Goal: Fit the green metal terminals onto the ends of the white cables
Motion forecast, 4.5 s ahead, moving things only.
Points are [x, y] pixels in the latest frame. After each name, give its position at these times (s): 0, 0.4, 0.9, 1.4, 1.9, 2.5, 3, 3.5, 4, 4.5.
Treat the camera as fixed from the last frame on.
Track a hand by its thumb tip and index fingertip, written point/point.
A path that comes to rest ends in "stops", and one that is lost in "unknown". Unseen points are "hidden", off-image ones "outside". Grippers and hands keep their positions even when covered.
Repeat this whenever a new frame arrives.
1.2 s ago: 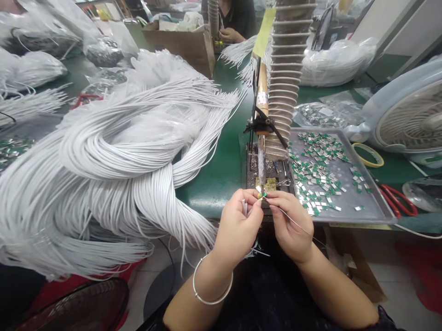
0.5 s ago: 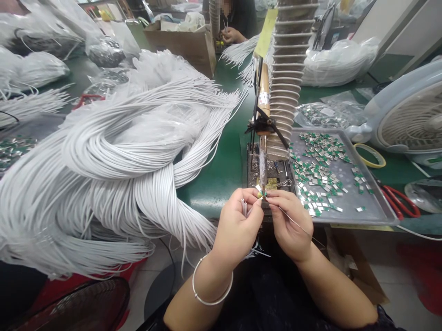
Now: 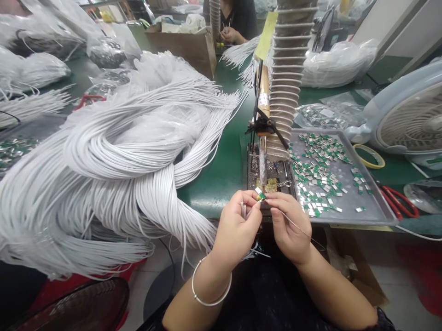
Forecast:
small yellow connector holder: [259, 197] [265, 208] [261, 215] [261, 212] [263, 211] [267, 210] [266, 205] [266, 206] [264, 203] [263, 199]
thin solder wire: [294, 223] [306, 231] [324, 219] [336, 210] [333, 207] [307, 216] [301, 216] [302, 216] [302, 226] [296, 229]
green metal terminal: [261, 195] [270, 208] [295, 209] [295, 209] [295, 209] hidden hidden hidden hidden hidden
green metal terminal: hidden hidden hidden hidden hidden [278, 206] [271, 206] [271, 208] [269, 204] [268, 199]
white cable: [244, 210] [236, 214] [267, 231] stops
left hand: [259, 203]/[258, 209] [258, 212]/[268, 220] [258, 213]/[260, 211] [258, 212]/[259, 210] [263, 214]/[260, 215] [267, 209]/[263, 219] [267, 209]/[265, 220] [269, 210]/[266, 221] [266, 207]/[263, 216] [264, 202]/[260, 213]
right hand: [273, 210]/[265, 204] [290, 219]/[280, 212] [314, 197]/[310, 193] [311, 198]/[306, 194] [311, 198]/[305, 194] [283, 209]/[280, 206] [278, 209]/[274, 210] [279, 208]/[275, 209] [288, 213]/[279, 197] [281, 217]/[274, 210]

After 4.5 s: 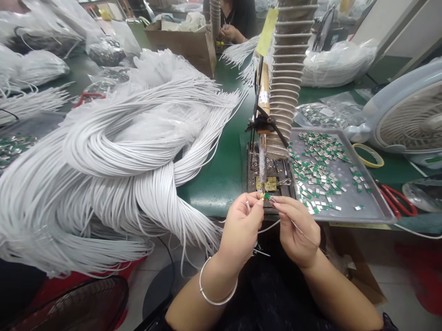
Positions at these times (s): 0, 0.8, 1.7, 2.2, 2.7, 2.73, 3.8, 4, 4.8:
thin solder wire: [296, 226] [293, 225] [292, 226] [292, 226] [293, 227] [293, 227] [296, 221] [294, 222] [297, 217]
green metal terminal: [267, 197] [267, 194] [266, 194] [266, 194] [267, 196] [267, 196] [268, 201] [268, 207] [266, 195]
right hand: [281, 215]/[273, 207] [275, 211]/[267, 201] [274, 209]/[266, 200] [276, 212]/[267, 202] [277, 213]/[267, 203] [277, 212]/[267, 203] [281, 209]/[271, 200] [276, 208]/[268, 206] [282, 210]/[273, 205]

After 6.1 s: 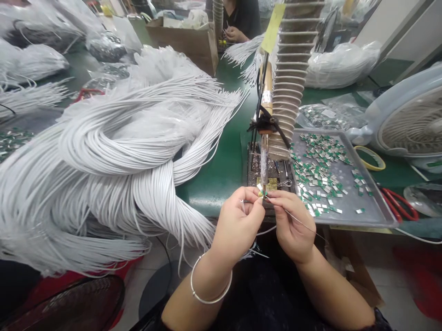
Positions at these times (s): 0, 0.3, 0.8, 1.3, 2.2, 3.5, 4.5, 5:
small yellow connector holder: [260, 194] [261, 194] [264, 210] [268, 216] [268, 206] [261, 199] [262, 194] [261, 194]
thin solder wire: [294, 218] [295, 219] [302, 229] [340, 204] [310, 215] [303, 224] [294, 223] [293, 225]
green metal terminal: [262, 192] [263, 192] [266, 205] [295, 211] hidden hidden hidden hidden
green metal terminal: hidden hidden hidden hidden [276, 205] [266, 199] [267, 195] [267, 195]
white cable: [243, 206] [242, 207] [232, 216] [279, 226] hidden hidden hidden hidden
left hand: [263, 199]/[260, 207] [261, 201]/[259, 209] [263, 213]/[265, 222] [267, 216]/[264, 218] [264, 203]/[266, 211] [265, 202]/[258, 211] [265, 198]/[259, 207] [265, 197]/[259, 207]
right hand: [276, 207]/[267, 203] [276, 209]/[267, 205] [285, 218]/[276, 213] [312, 195]/[308, 191] [285, 208]/[281, 207] [290, 215]/[282, 199] [276, 211]/[268, 202] [276, 210]/[268, 203]

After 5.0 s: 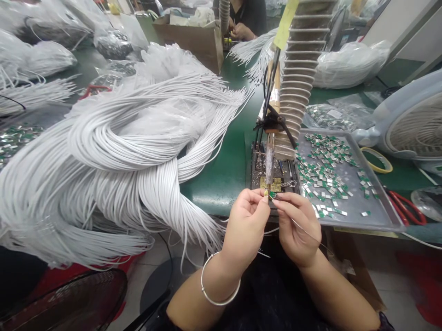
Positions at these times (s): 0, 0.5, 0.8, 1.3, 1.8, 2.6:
small yellow connector holder: [266, 193] [265, 198] [268, 202] [267, 201] [268, 201] [266, 194]
thin solder wire: [298, 225] [301, 228] [303, 222] [299, 218] stops
green metal terminal: [272, 195] [270, 200] [273, 206] [273, 201] [270, 198] [267, 191]
left hand: [269, 197]/[263, 206] [267, 201]/[262, 209] [271, 208]/[267, 214] [268, 203]/[268, 210] [271, 205]/[265, 211] [267, 197]/[264, 203]
right hand: [280, 210]/[273, 203] [283, 216]/[274, 206] [283, 210]/[274, 207] [281, 205]/[274, 203] [287, 208]/[283, 194] [280, 205]/[271, 201]

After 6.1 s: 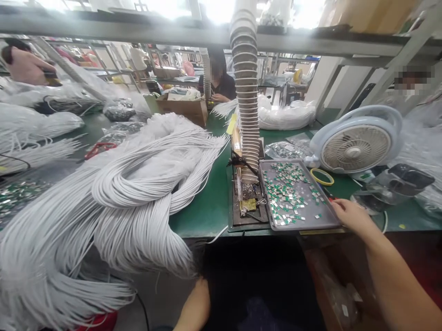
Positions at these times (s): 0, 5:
bundle of white cables: [142, 230] [171, 244]
left hand: [203, 288]/[211, 280] [151, 271]/[153, 261]

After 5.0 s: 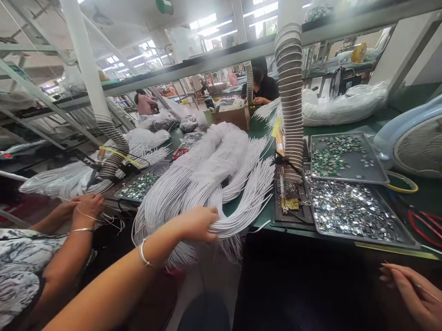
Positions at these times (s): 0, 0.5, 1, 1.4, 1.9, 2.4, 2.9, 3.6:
bundle of white cables: [224, 223] [234, 216] [234, 214] [231, 212] [228, 224] [227, 225] [228, 225] [225, 217]
left hand: [215, 237]/[215, 231] [252, 202]/[248, 196] [249, 178]/[248, 179] [258, 194]/[256, 188] [262, 206]/[263, 204] [265, 207]/[265, 207] [265, 208]/[266, 208] [247, 197]/[252, 202]

